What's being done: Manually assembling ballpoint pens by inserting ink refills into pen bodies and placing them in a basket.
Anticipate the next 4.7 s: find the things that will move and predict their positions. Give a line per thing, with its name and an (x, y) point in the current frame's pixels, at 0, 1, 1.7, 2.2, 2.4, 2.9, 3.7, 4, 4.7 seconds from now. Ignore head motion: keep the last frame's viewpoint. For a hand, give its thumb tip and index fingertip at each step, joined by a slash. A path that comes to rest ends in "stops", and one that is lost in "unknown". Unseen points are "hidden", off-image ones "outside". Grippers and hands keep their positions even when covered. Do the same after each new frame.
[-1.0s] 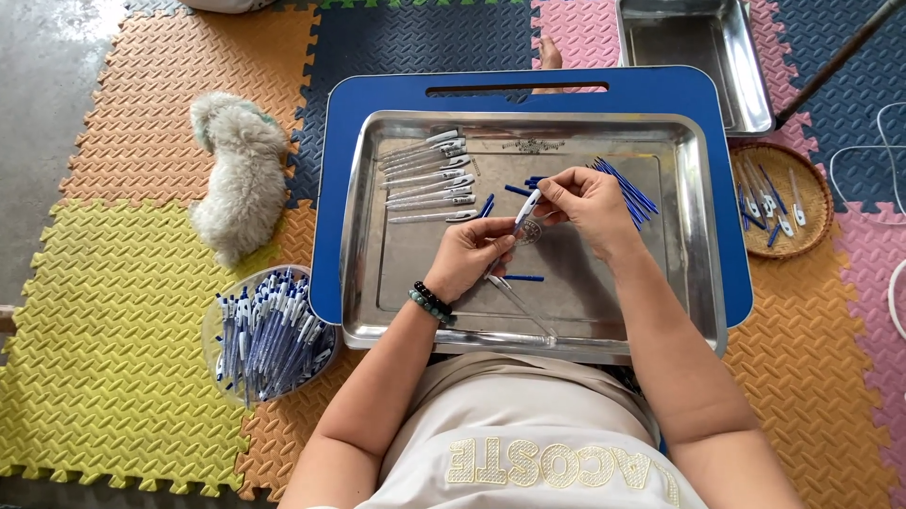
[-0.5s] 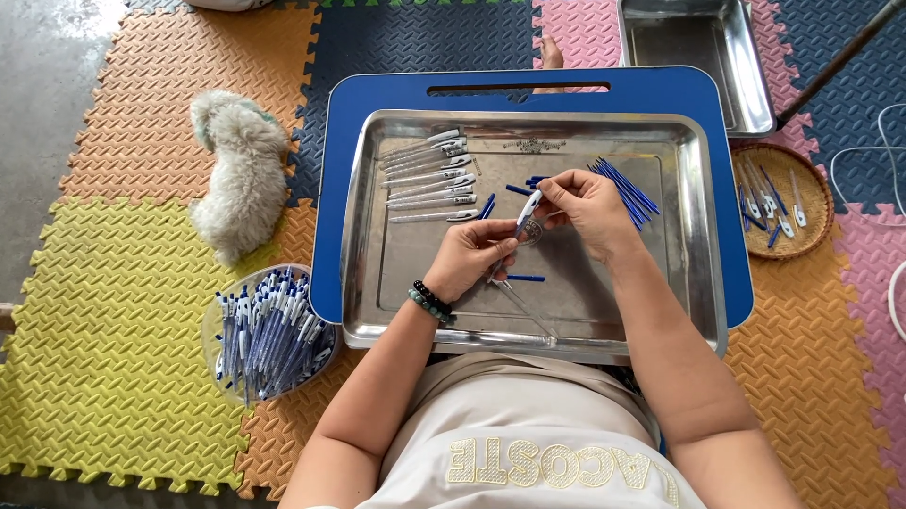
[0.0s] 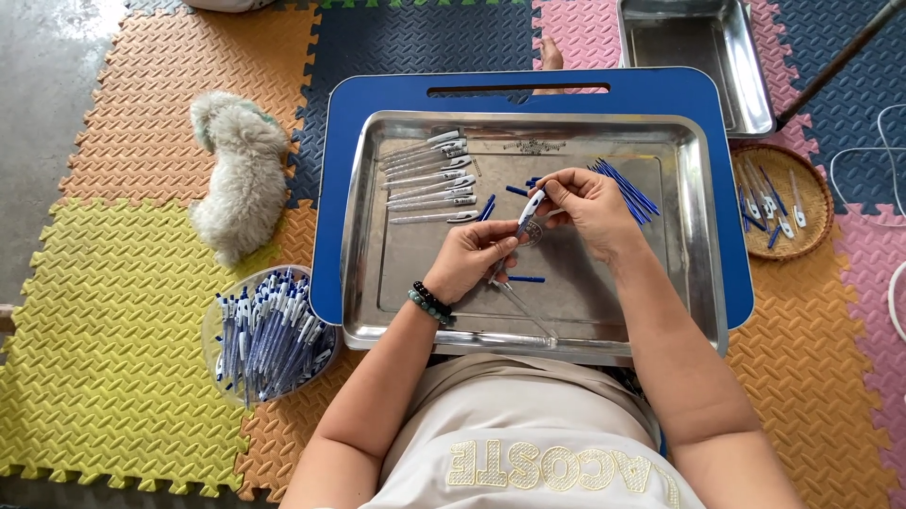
clear pen barrel with white clip: (521, 307) (521, 307) (521, 307) (521, 307) (521, 307) (520, 306) (493, 287) (503, 248) (520, 254)
short blue plastic tube: hidden hidden (491, 244) (491, 244) (491, 244) (491, 244) (489, 218) hidden hidden
left hand: (516, 241)/(519, 223) (517, 242)/(520, 222) (224, 332)/(228, 320) (232, 305)/(225, 298) (358, 242)/(368, 226) (506, 296)/(503, 290) (486, 271)/(489, 235) (501, 237)/(506, 195) (523, 239)/(518, 213)
right hand: (547, 180)/(544, 184) (549, 182)/(544, 185) (565, 141)/(558, 138) (564, 164)/(567, 151) (551, 168)/(551, 162) (538, 200)/(535, 192) (533, 206)/(531, 196) (533, 189)/(537, 178) (523, 209)/(530, 201)

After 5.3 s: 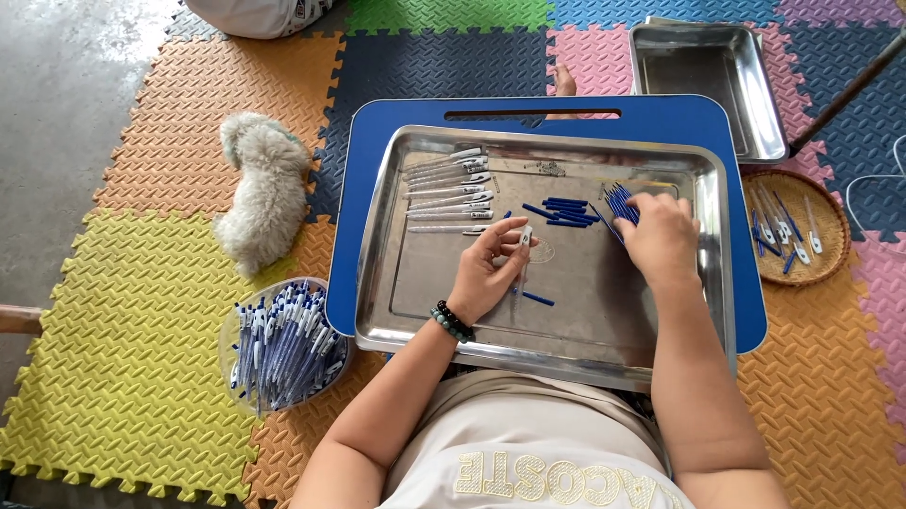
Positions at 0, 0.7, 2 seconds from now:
clear pen barrel with white clip: (522, 263) (511, 264) (504, 256)
blue ink refill: (627, 212) (559, 218) (501, 273)
left hand: (527, 250)/(525, 220) (518, 247)/(518, 218) (505, 236)/(500, 200)
right hand: (620, 221)/(630, 207) (563, 215)/(561, 212) (539, 310)/(545, 293)

